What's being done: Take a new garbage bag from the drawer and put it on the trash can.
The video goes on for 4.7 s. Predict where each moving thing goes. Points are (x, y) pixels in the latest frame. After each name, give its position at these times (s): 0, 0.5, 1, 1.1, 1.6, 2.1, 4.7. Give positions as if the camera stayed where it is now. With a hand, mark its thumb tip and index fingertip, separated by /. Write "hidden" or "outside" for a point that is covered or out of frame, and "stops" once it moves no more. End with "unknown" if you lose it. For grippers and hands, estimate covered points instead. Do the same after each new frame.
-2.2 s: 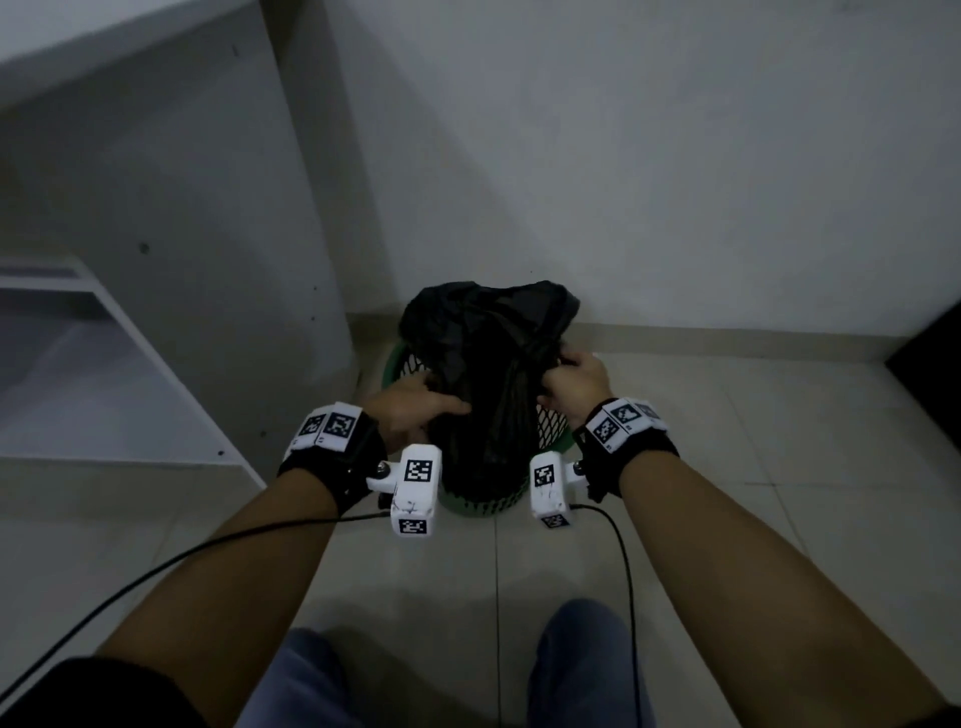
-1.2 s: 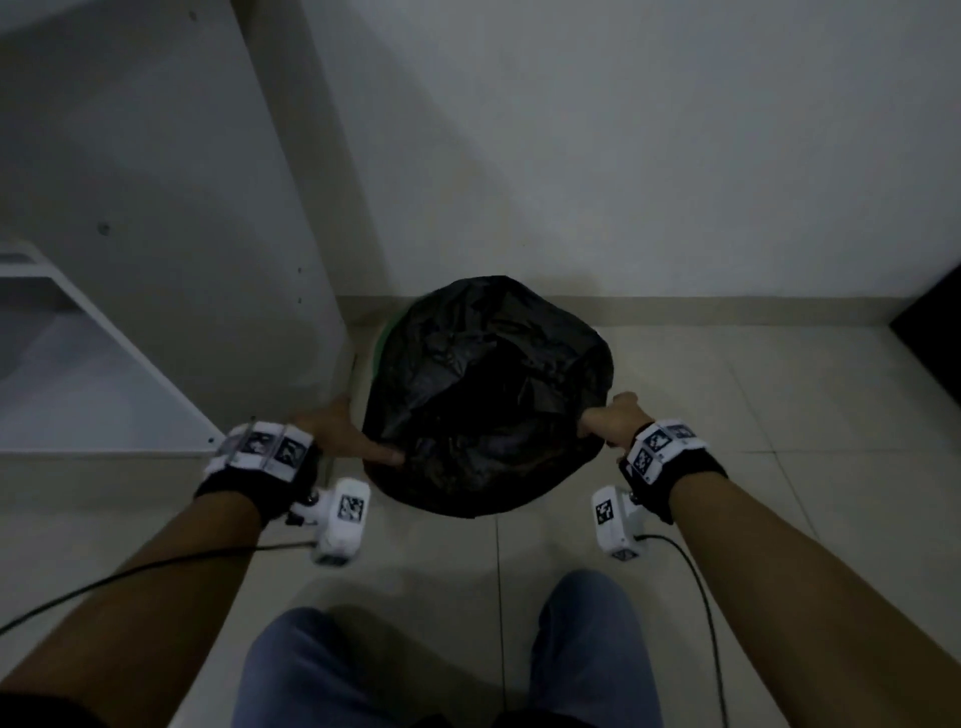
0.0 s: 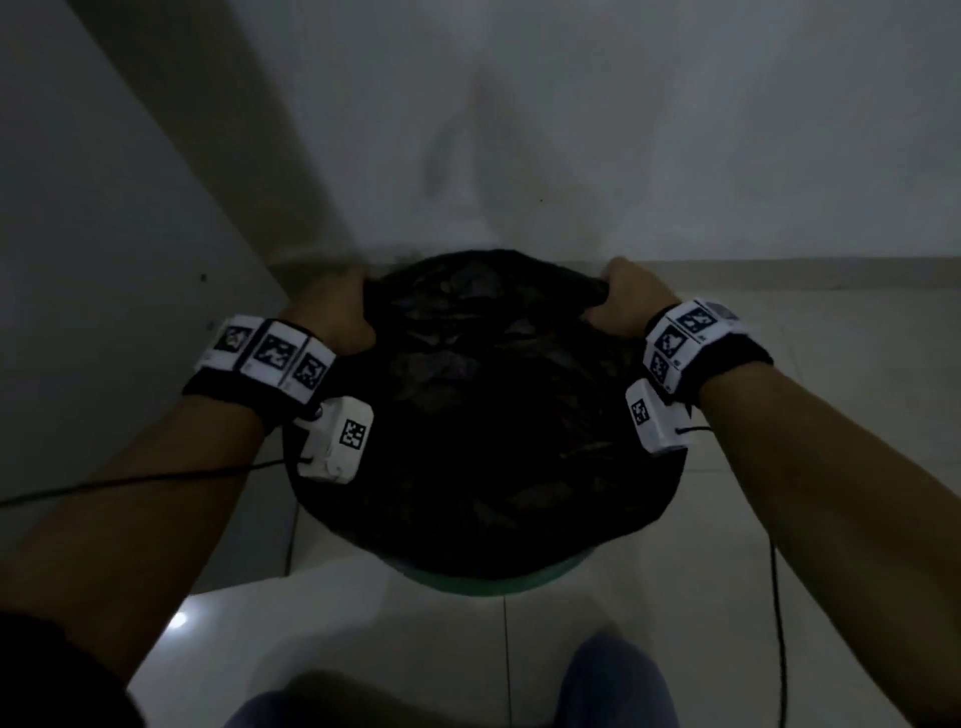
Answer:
black garbage bag: (488, 413) (477, 426) (479, 444) (476, 441) (478, 455) (481, 483) (491, 442)
left hand: (398, 344)/(374, 302) (383, 288)/(377, 312) (366, 317)/(367, 335) (360, 327)/(360, 345) (322, 452)/(343, 461) (364, 588)/(354, 560) (361, 438)/(311, 422)
right hand: (589, 312)/(607, 305) (565, 266)/(564, 288) (598, 313)/(597, 325) (619, 321)/(616, 344) (631, 450)/(622, 448) (624, 546)/(621, 516) (487, 408)/(483, 413)

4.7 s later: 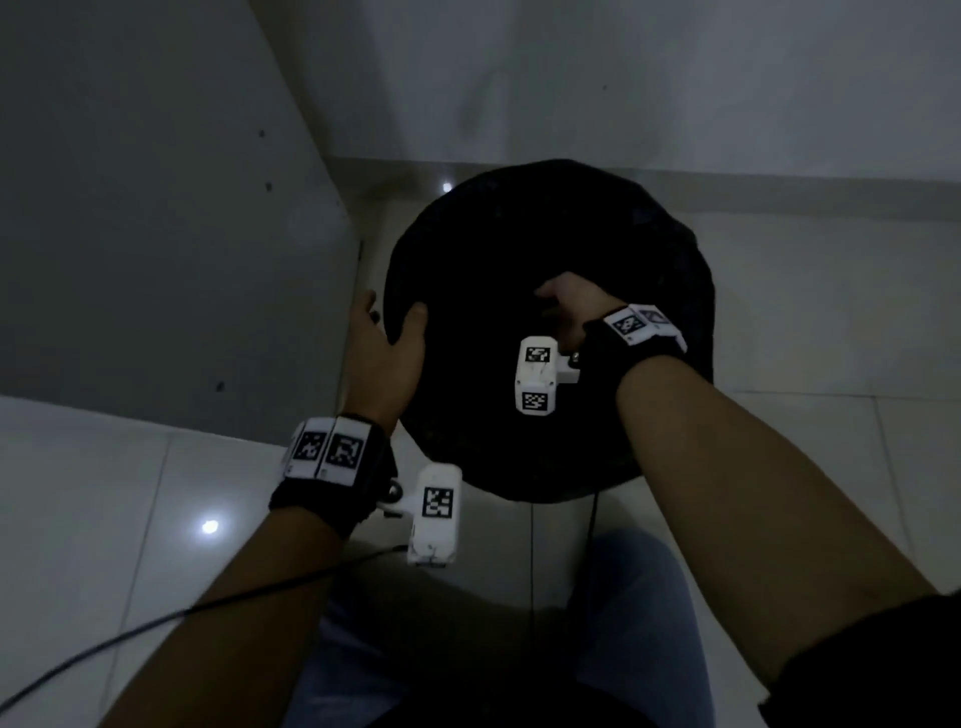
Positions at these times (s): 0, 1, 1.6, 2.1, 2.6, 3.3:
black garbage bag: (544, 323) (562, 379) (566, 379) (541, 397) (530, 389) (531, 381)
left hand: (422, 299)/(368, 288) (430, 397)/(391, 344) (412, 391)/(384, 325) (411, 398)/(346, 378) (440, 430)/(421, 427) (420, 502)/(421, 471)
right hand: (538, 295)/(533, 301) (453, 363)/(441, 370) (503, 411)/(517, 421) (545, 360)/(539, 376) (675, 403)/(725, 373) (640, 496)/(630, 478)

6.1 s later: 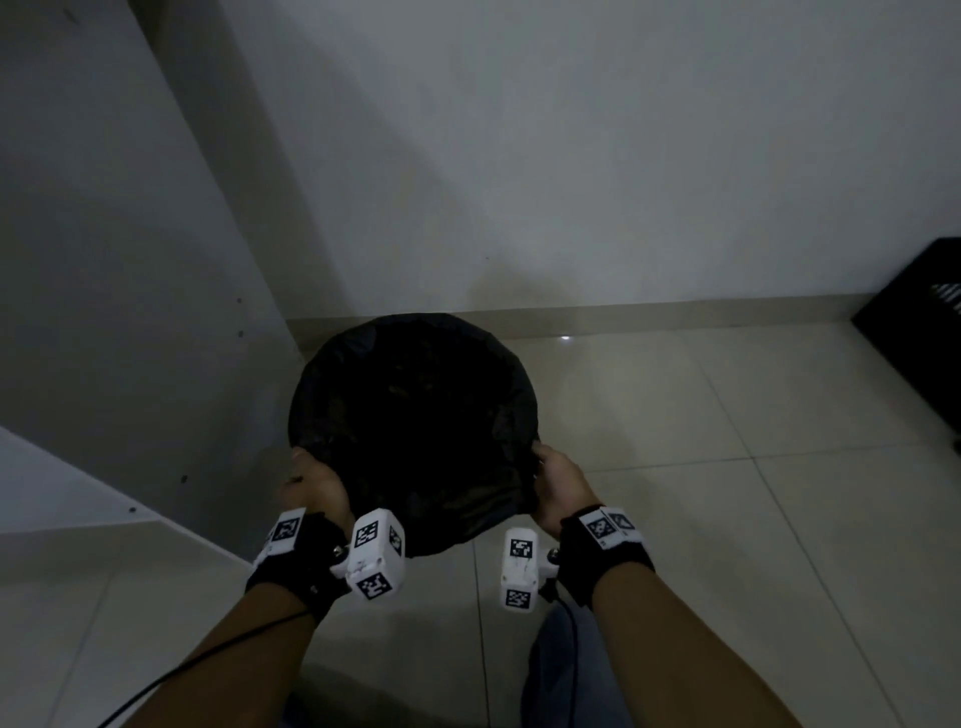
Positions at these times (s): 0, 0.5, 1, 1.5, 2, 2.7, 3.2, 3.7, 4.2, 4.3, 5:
left hand: (292, 453)/(310, 464) (329, 490)/(356, 469) (341, 504)/(365, 492) (391, 522)/(398, 527) (437, 520)/(452, 537) (450, 549)/(442, 548) (444, 547)/(440, 551) (452, 543)/(453, 537) (453, 530)/(450, 537) (450, 525)/(442, 539) (445, 538)/(453, 529)
right hand: (522, 443)/(505, 447) (508, 460)/(500, 456) (512, 489)/(512, 489) (477, 523)/(487, 512) (437, 556)/(438, 546) (466, 536)/(451, 532) (477, 530)/(479, 542) (456, 540)/(451, 547) (457, 562)/(452, 540) (455, 546)/(452, 539) (450, 544)/(445, 545)

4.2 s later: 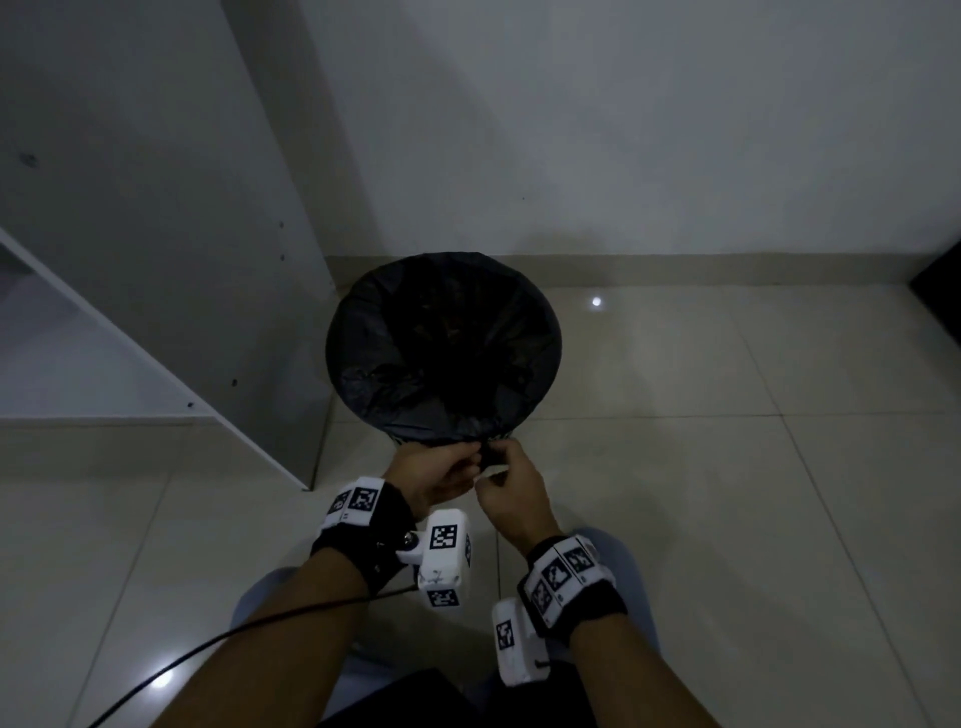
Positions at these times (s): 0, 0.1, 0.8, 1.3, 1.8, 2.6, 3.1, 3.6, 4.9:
black garbage bag: (444, 350) (445, 350) (445, 346) (444, 350) (446, 352) (448, 356) (468, 345) (439, 354) (445, 339)
green mesh trash can: (444, 357) (444, 357) (444, 357) (444, 357) (444, 357) (444, 357) (465, 357) (440, 362) (447, 354)
left hand: (479, 444)/(476, 450) (476, 439)/(468, 451) (471, 451)/(478, 444) (473, 438)/(468, 443) (470, 447)/(476, 455) (473, 458)/(472, 455) (453, 438)/(464, 440) (423, 415)/(432, 431) (403, 392)/(384, 405)
right hand: (481, 474)/(477, 455) (480, 459)/(477, 453) (475, 461)/(470, 459) (484, 449)/(473, 445) (474, 449)/(478, 465) (483, 451)/(486, 460) (458, 456)/(461, 459) (439, 457)/(440, 461) (487, 439)/(489, 430)

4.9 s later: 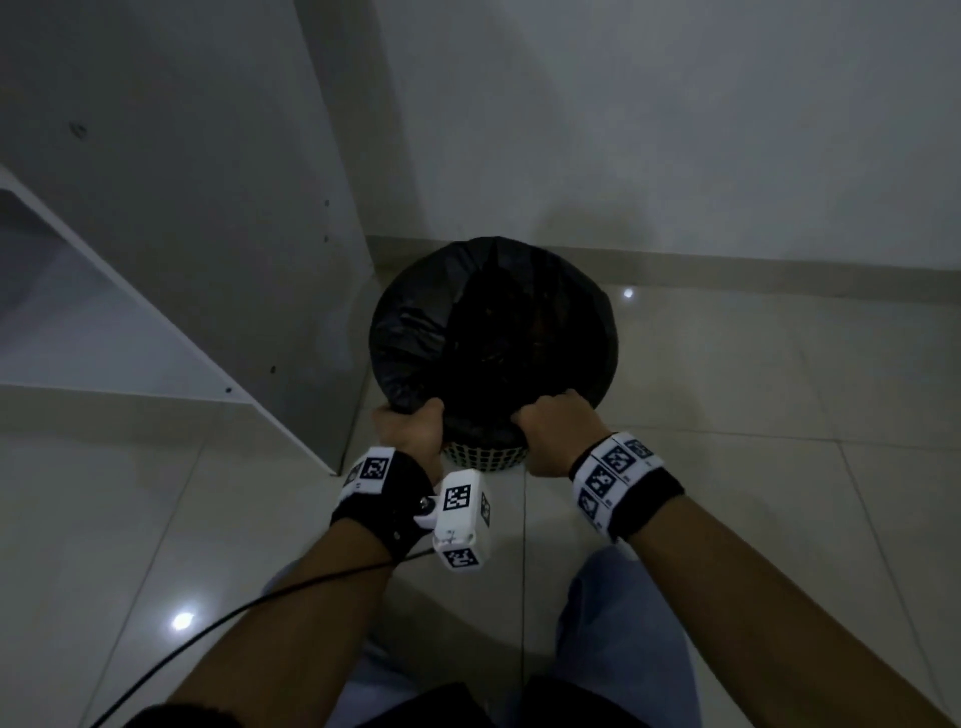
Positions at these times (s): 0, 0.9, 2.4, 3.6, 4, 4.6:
black garbage bag: (493, 339) (497, 335) (522, 343) (519, 359) (526, 367) (519, 365)
green mesh trash can: (493, 354) (497, 354) (521, 359) (519, 375) (526, 377) (519, 380)
left hand: (446, 393)/(422, 402) (469, 417)/(467, 413) (487, 413)/(480, 415) (453, 405)/(445, 414) (513, 453)/(512, 455) (469, 432)/(472, 437)
right hand: (531, 450)/(532, 440) (522, 455)/(507, 430) (599, 411)/(625, 386) (484, 441)/(512, 455) (569, 500)/(576, 487) (551, 479)/(541, 467)

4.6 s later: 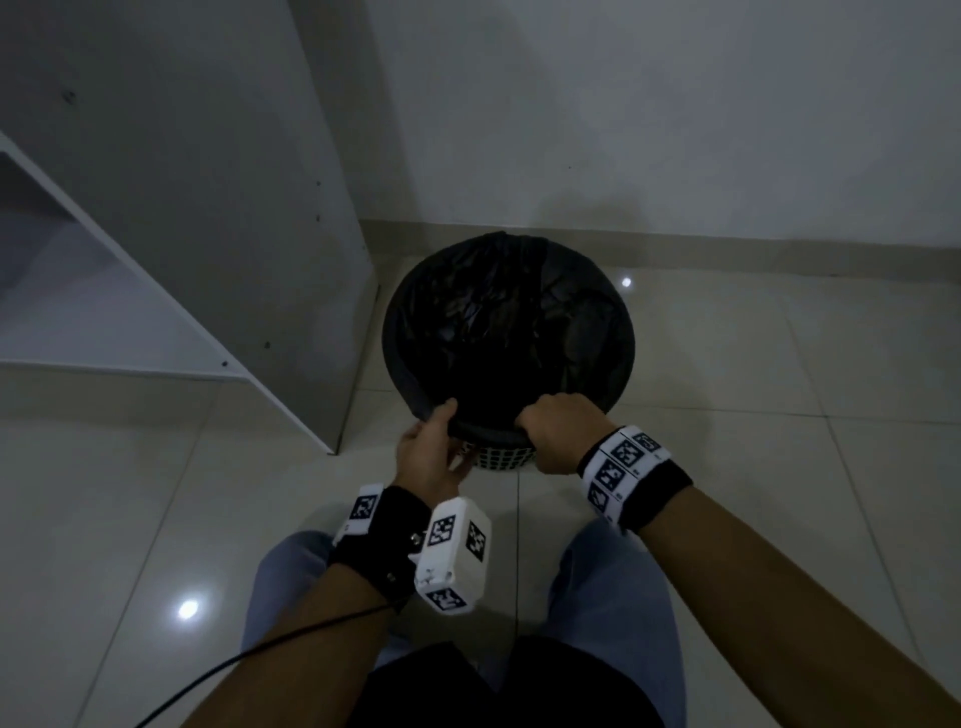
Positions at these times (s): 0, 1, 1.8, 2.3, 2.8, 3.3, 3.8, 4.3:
black garbage bag: (508, 336) (476, 324) (481, 318) (479, 313) (486, 316) (481, 277) (470, 268) (473, 263)
green mesh trash can: (508, 351) (475, 340) (482, 328) (480, 326) (487, 321) (481, 293) (470, 283) (473, 272)
left hand: (459, 401)/(463, 407) (466, 405)/(471, 406) (485, 404)/(488, 403) (443, 380)/(452, 382) (456, 381)/(446, 381) (448, 327)/(440, 328) (475, 339)/(470, 334) (475, 333)/(482, 334)
right hand: (539, 446)/(531, 436) (509, 440)/(480, 405) (506, 376)/(527, 352) (454, 421)/(455, 415) (527, 376)/(529, 376) (575, 294)/(564, 305) (532, 311)/(566, 268) (491, 316)/(504, 318)

